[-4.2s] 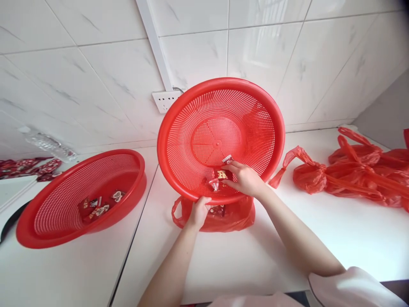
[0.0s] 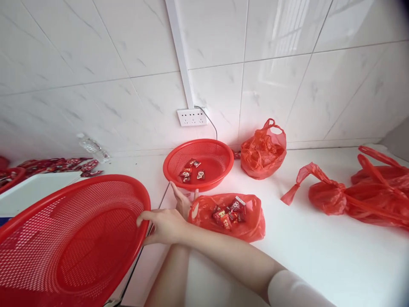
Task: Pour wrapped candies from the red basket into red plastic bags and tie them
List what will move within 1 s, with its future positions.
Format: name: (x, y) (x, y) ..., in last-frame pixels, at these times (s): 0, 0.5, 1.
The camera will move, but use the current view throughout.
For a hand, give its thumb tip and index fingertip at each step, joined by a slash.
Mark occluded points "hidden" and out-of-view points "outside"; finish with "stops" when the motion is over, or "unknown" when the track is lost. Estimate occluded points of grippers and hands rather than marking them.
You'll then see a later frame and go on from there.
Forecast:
red perforated plastic basket: (73, 243) (86, 215) (96, 207)
right hand: (138, 247)/(136, 228) (134, 222)/(140, 206) (187, 241)/(181, 234)

